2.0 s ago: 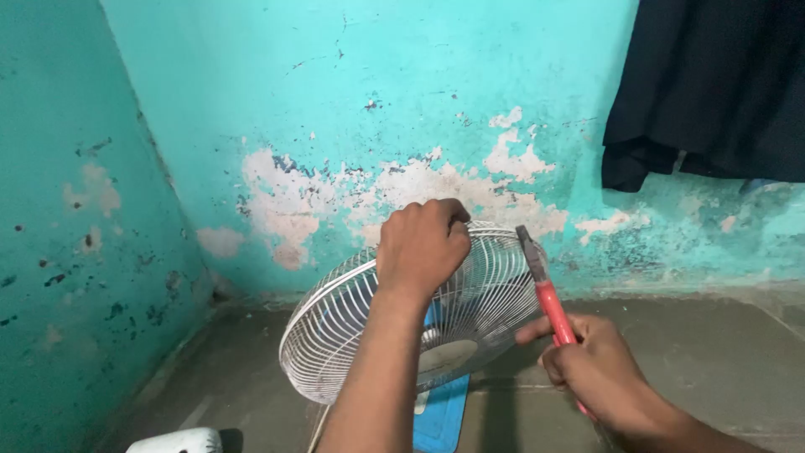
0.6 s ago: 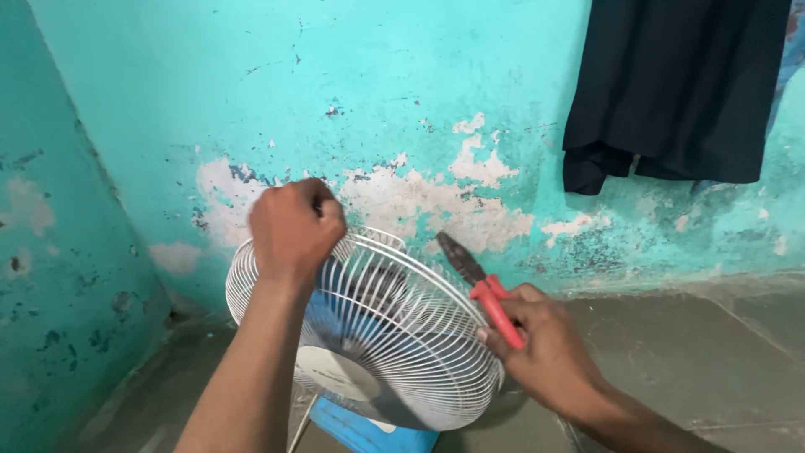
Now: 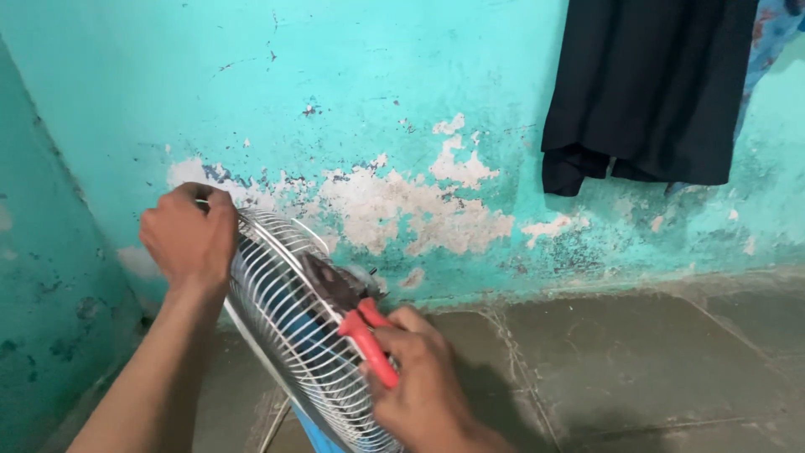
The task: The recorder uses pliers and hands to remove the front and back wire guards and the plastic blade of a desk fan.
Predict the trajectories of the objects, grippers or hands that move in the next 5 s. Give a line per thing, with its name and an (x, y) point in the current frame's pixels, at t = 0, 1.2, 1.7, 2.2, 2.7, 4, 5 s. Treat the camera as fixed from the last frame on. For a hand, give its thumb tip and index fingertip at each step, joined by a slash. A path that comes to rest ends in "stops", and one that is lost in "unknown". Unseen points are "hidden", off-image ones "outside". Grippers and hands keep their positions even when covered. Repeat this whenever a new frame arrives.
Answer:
red-handled pliers: (356, 320) (362, 426) outside outside outside outside hidden
blue desk fan: (321, 327) (297, 341) (306, 352) (306, 354) (308, 355) stops
white wire front fan guard: (287, 352) (264, 367) (270, 369) (272, 372) (273, 372) (273, 374) (278, 370)
left hand: (215, 195)/(212, 190) (228, 230)/(213, 208) (237, 229)/(221, 209) stops
right hand: (368, 369)/(350, 330) outside/(354, 436) outside outside outside outside unknown

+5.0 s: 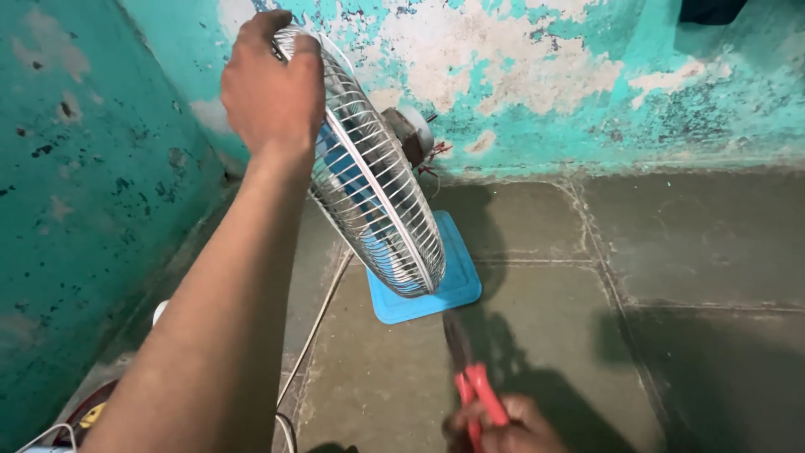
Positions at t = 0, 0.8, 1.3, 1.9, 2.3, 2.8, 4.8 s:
red-handled pliers: hidden (454, 346) (441, 342) (459, 367) (494, 336) (488, 335) hidden
left hand: (300, 41)/(276, 15) (305, 45)/(279, 18) (304, 47)/(274, 15) (288, 48)/(272, 24) (290, 47)/(271, 23) (291, 52)/(272, 27) (301, 61)/(279, 38)

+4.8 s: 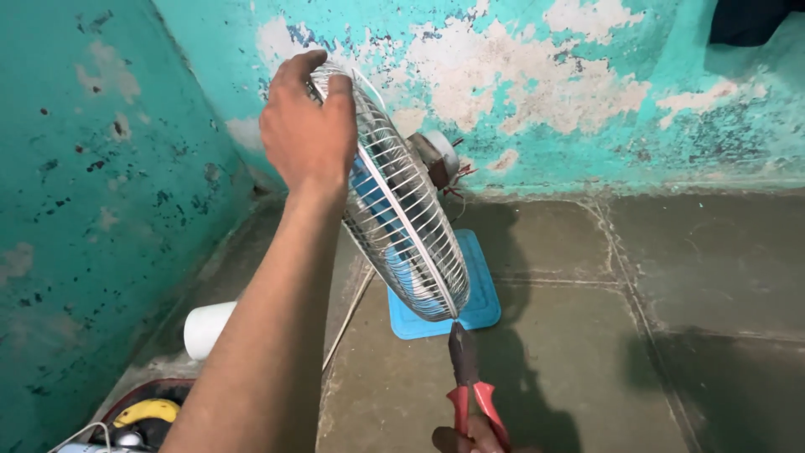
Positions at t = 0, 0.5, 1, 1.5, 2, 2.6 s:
red-handled pliers: hidden hidden (480, 400) (495, 377) (493, 380) (525, 359)
left hand: (334, 79)/(315, 56) (335, 71)/(316, 48) (334, 79)/(314, 55) (319, 70)/(311, 50) (319, 71)/(315, 50) (326, 68)/(313, 49)

